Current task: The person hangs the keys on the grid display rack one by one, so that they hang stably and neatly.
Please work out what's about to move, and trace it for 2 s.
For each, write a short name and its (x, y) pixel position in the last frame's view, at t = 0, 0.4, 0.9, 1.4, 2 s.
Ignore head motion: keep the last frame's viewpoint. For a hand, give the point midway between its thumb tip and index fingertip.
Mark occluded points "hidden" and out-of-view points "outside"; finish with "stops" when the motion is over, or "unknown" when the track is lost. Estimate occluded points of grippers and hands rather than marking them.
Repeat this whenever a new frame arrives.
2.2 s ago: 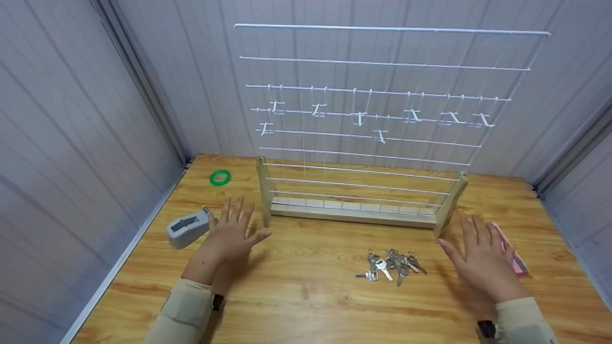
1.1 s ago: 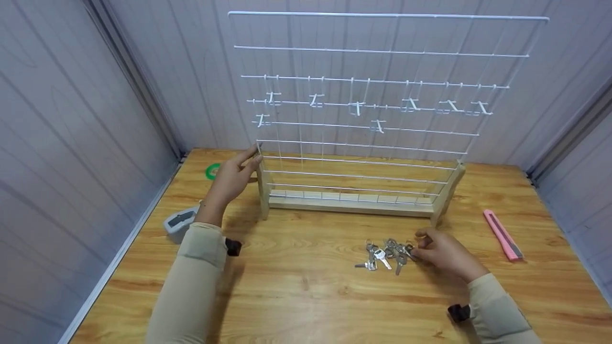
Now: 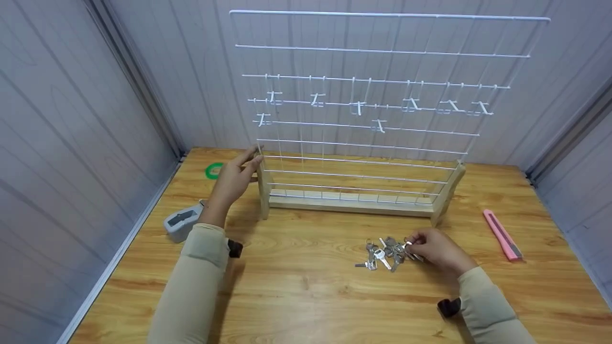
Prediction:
metal key on ring: (411, 251) (409, 251) (393, 234) (351, 214) (288, 169)
right hand: (404, 248) (403, 246) (387, 222) (348, 201) (282, 155)

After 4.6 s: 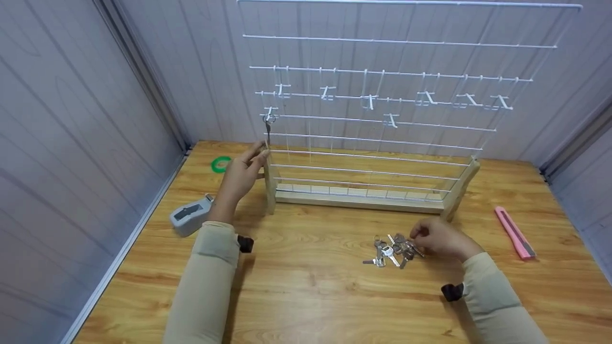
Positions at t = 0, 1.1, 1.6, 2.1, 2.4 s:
metal key on ring: (415, 249) (410, 255) (402, 238) (364, 206) (333, 186)
right hand: (409, 241) (402, 243) (395, 224) (369, 193) (334, 172)

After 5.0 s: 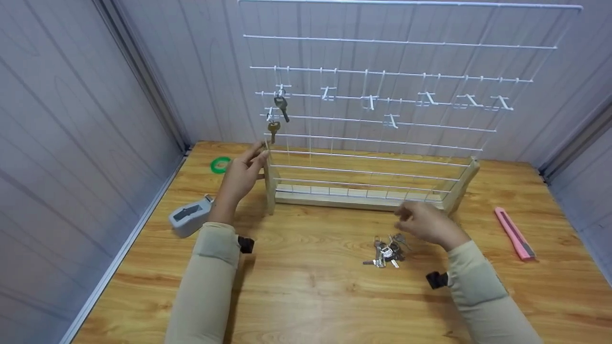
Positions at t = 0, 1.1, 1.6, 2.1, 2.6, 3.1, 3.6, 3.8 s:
metal key on ring: (398, 241) (398, 239) (398, 241) (397, 245) (392, 243) (370, 217) (345, 189) (339, 170)
right hand: (390, 218) (395, 237) (393, 235) (393, 238) (388, 228) (364, 205) (340, 176) (335, 156)

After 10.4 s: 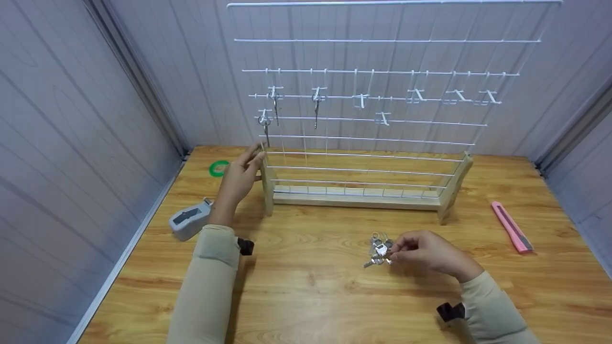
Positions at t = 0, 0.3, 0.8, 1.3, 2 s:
metal key on ring: (390, 257) (386, 255) (377, 249) (364, 232) (358, 173)
right hand: (389, 255) (385, 253) (376, 244) (363, 225) (363, 157)

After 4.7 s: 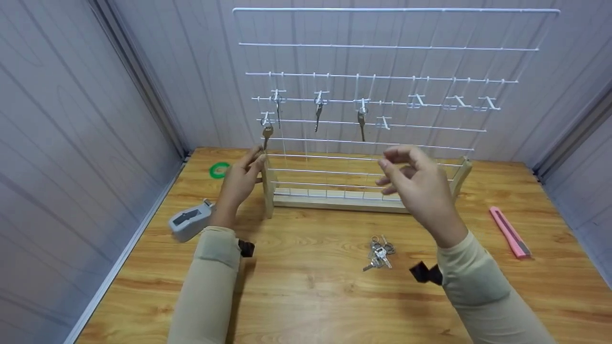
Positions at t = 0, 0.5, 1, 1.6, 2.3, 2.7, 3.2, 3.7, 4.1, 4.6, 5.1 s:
metal key on ring: (388, 247) (388, 247) (387, 246) (387, 243) (386, 245) (385, 246) (383, 236) (380, 219) (383, 194) (385, 157) (382, 143)
right hand: (377, 158) (385, 217) (385, 247) (385, 249) (387, 245) (386, 241) (385, 226) (383, 211) (387, 180) (390, 141) (387, 126)

